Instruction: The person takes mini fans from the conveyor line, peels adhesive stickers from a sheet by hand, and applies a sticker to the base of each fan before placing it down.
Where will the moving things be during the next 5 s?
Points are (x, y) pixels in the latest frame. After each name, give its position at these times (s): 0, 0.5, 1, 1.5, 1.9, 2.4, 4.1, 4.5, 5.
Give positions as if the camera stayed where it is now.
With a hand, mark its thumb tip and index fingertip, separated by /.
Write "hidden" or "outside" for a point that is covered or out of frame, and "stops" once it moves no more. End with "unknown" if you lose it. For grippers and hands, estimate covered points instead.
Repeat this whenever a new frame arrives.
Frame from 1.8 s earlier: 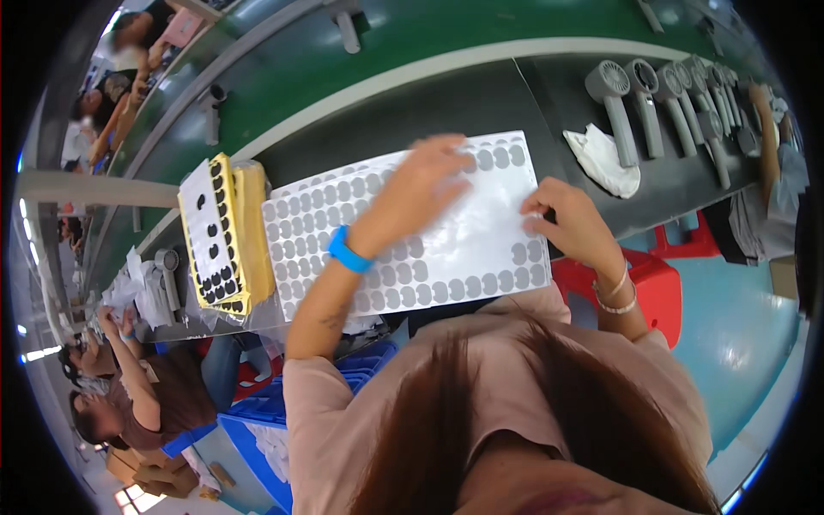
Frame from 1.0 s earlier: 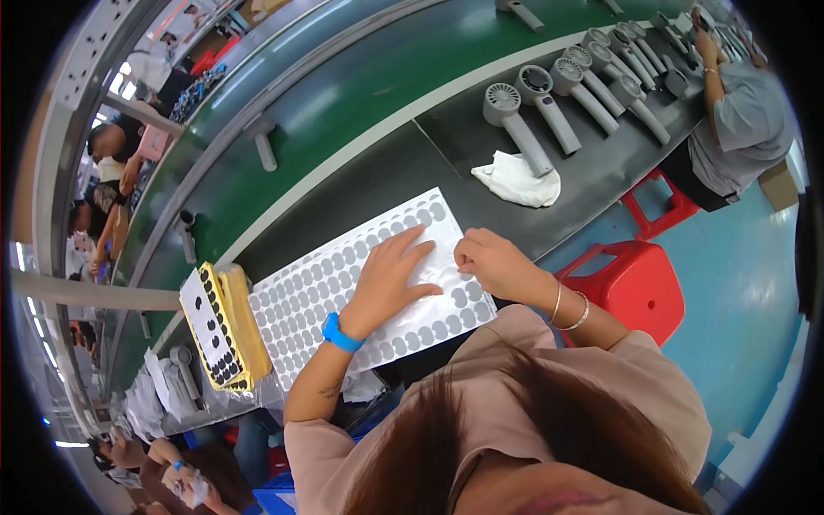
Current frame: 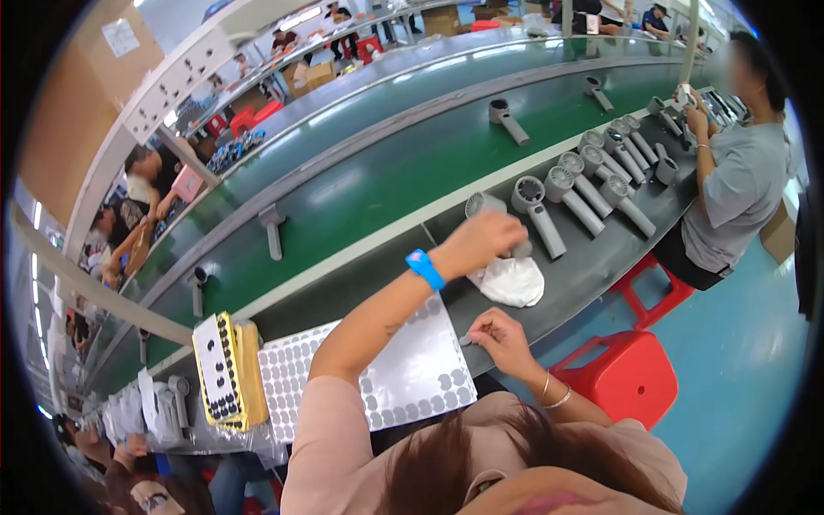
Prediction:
gray mini fan: (496, 221) (338, 331) (333, 361) (330, 355) (325, 358) (317, 360) (291, 362) (291, 362) (276, 369)
gray oval sticker: (465, 340) (431, 338) (381, 375) (374, 380) (370, 381) (373, 379) (372, 381) (375, 382) (367, 382)
left hand: (506, 255)/(520, 240) (357, 340)/(337, 321) (362, 362)/(333, 342) (363, 382)/(361, 362) (366, 388)/(359, 365) (378, 390)/(361, 361) (370, 386)/(362, 365) (372, 387)/(364, 367) (360, 387)/(355, 370)
right hand: (473, 335)/(475, 333) (440, 334)/(440, 328) (391, 372)/(389, 358) (387, 378)/(384, 368) (382, 379)/(380, 369) (385, 379)/(387, 365) (381, 381)/(386, 368) (385, 379)/(390, 352) (388, 370)/(380, 349)

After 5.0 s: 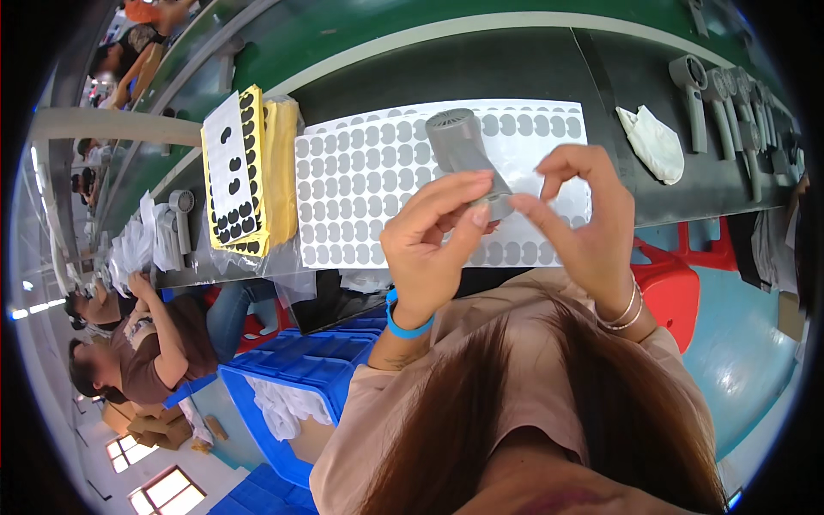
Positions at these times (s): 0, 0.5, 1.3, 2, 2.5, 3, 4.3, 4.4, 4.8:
gray mini fan: (466, 157) (316, 230) outside stops
gray mini fan: outside outside outside outside outside outside (411, 29) (436, 83) (444, 156)
gray oval sticker: (500, 207) (457, 191) hidden hidden hidden hidden hidden hidden hidden
gray oval sticker: hidden hidden hidden (564, 126) (579, 126) (583, 118) (605, 109) (604, 116) (526, 190)
left hand: (481, 212)/(482, 182) (475, 200)/(451, 168) (422, 176)/(428, 157) (501, 199)/(495, 159) (559, 179)/(558, 135) (559, 176)/(558, 133) (437, 28)/outside (463, 94)/(442, 53) (484, 209)/(472, 170)
right hand: (535, 196)/(542, 162) (476, 187)/(450, 158) outside (568, 139)/(567, 131) (577, 140)/(580, 125) (594, 116)/(592, 115) (620, 112)/(618, 109) (618, 118)/(616, 114) (548, 195)/(554, 169)

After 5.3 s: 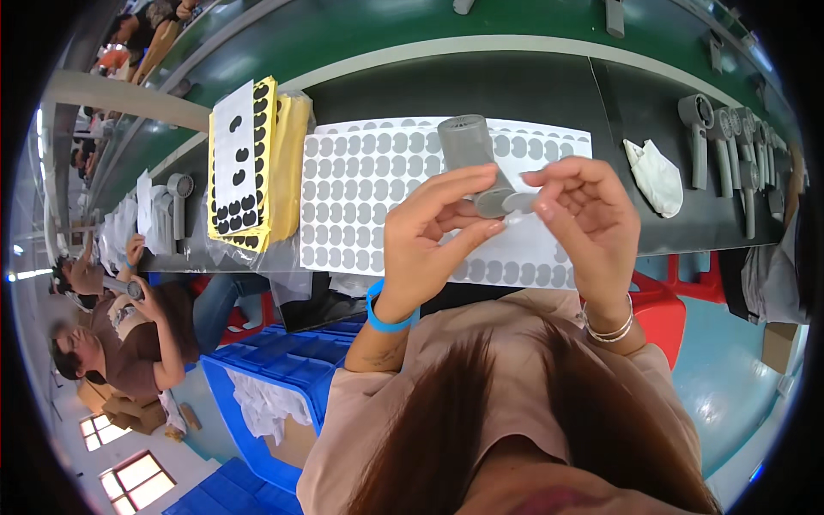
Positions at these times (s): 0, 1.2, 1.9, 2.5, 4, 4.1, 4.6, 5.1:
gray mini fan: (474, 160) (415, 169) (380, 173) (420, 198) (504, 177) (507, 178) (513, 180) (514, 179)
gray oval sticker: (520, 202) (467, 198) (538, 192) (583, 190) (530, 217) stops
left hand: (493, 228)/(486, 171) (460, 199)/(403, 146) (423, 171)/(383, 142) (478, 220)/(484, 170) (511, 232)/(514, 184) (514, 236)/(518, 186) (512, 235)/(520, 192) (513, 235)/(521, 196)
right hand: (543, 205)/(549, 168) (479, 204)/(471, 139) (556, 165)/(560, 157) (592, 202)/(595, 184) (549, 215)/(566, 182) (550, 218)/(569, 187) (552, 220)/(578, 195) (551, 223)/(580, 197)

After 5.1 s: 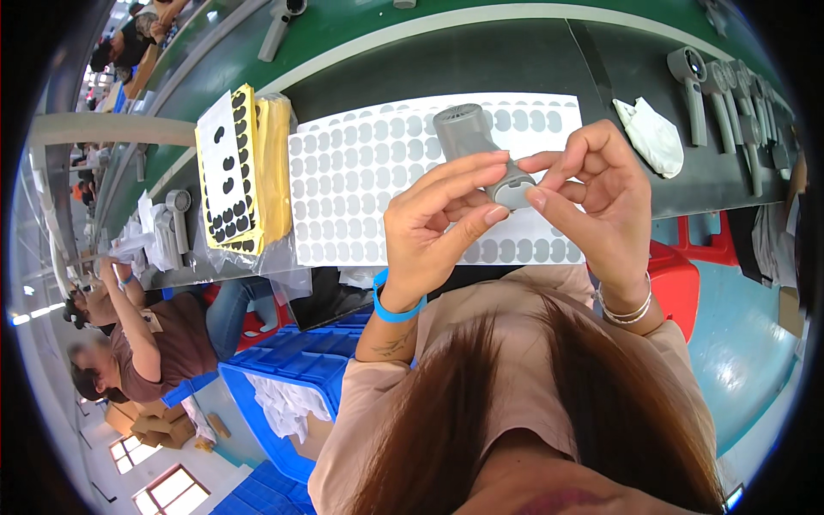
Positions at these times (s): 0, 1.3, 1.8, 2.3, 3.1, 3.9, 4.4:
gray mini fan: (476, 151) (438, 158) (378, 22) outside outside stops
gray mini fan: (404, 3) (404, 3) (404, 3) (404, 3) (372, 158) (424, 185) (418, 177)
gray oval sticker: (514, 194) (465, 199) (489, 127) hidden hidden hidden hidden
left hand: (498, 210)/(500, 168) (448, 198)/(449, 178) (513, 133)/(500, 107) (333, 10)/(304, 5) (332, 86)/(337, 86) (396, 125)/(411, 132) (400, 121)/(393, 104)
right hand: (535, 193)/(563, 162) (500, 204)/(478, 145) (473, 112)/(447, 59) outside (494, 165)/(491, 156) (468, 154)/(462, 140) (505, 120)/(514, 111)

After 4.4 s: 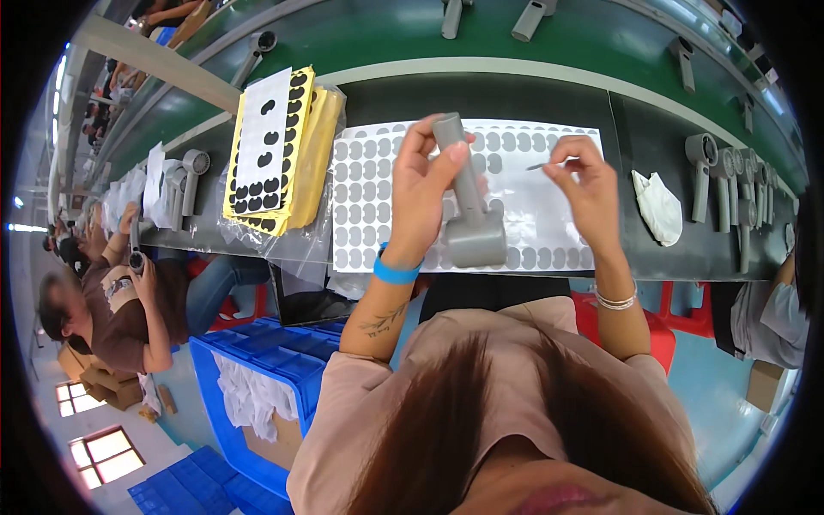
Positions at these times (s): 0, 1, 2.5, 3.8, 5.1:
gray mini fan: (466, 200) (513, 196) hidden (512, 193) (457, 0)
gray oval sticker: (537, 166) (548, 233) (535, 241) (539, 243) hidden
left hand: (463, 147)/(455, 129) (511, 233)/(539, 210) unknown
right hand: (543, 168)/(553, 162) (563, 235)/(571, 225) (551, 246)/(558, 238) (552, 240)/(558, 239) (542, 150)/(541, 124)

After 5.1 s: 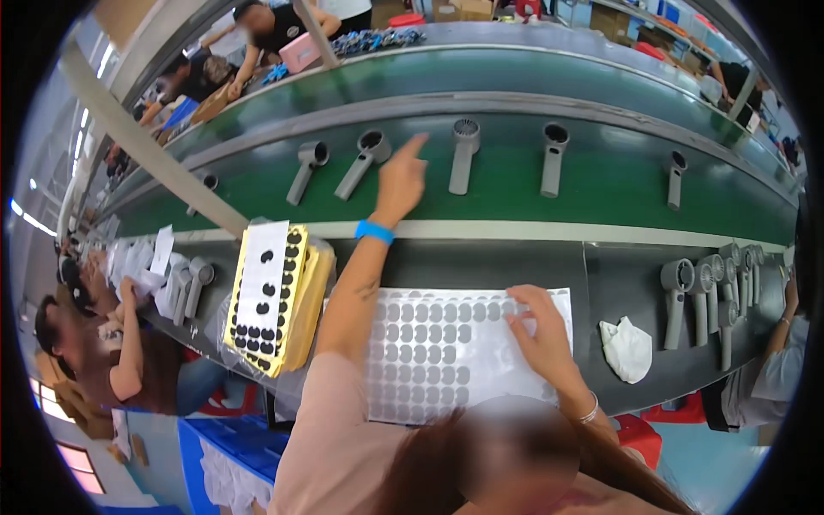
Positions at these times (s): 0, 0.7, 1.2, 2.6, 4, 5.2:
gray mini fan: (362, 162) (397, 206) (405, 370) (471, 380) (467, 388) (465, 386)
gray oval sticker: hidden hidden hidden (499, 414) (482, 434) (484, 437)
left hand: (417, 165)/(420, 137) (380, 177)/(350, 154) (398, 321)/(408, 322) (465, 400)/(475, 379) (471, 438)/(479, 412) (471, 433)/(478, 415)
right hand: (513, 318)/(514, 293) (505, 341)/(506, 328) (490, 356)/(488, 349) (513, 416)/(518, 406) (498, 436)/(502, 432) (495, 438)/(499, 431)

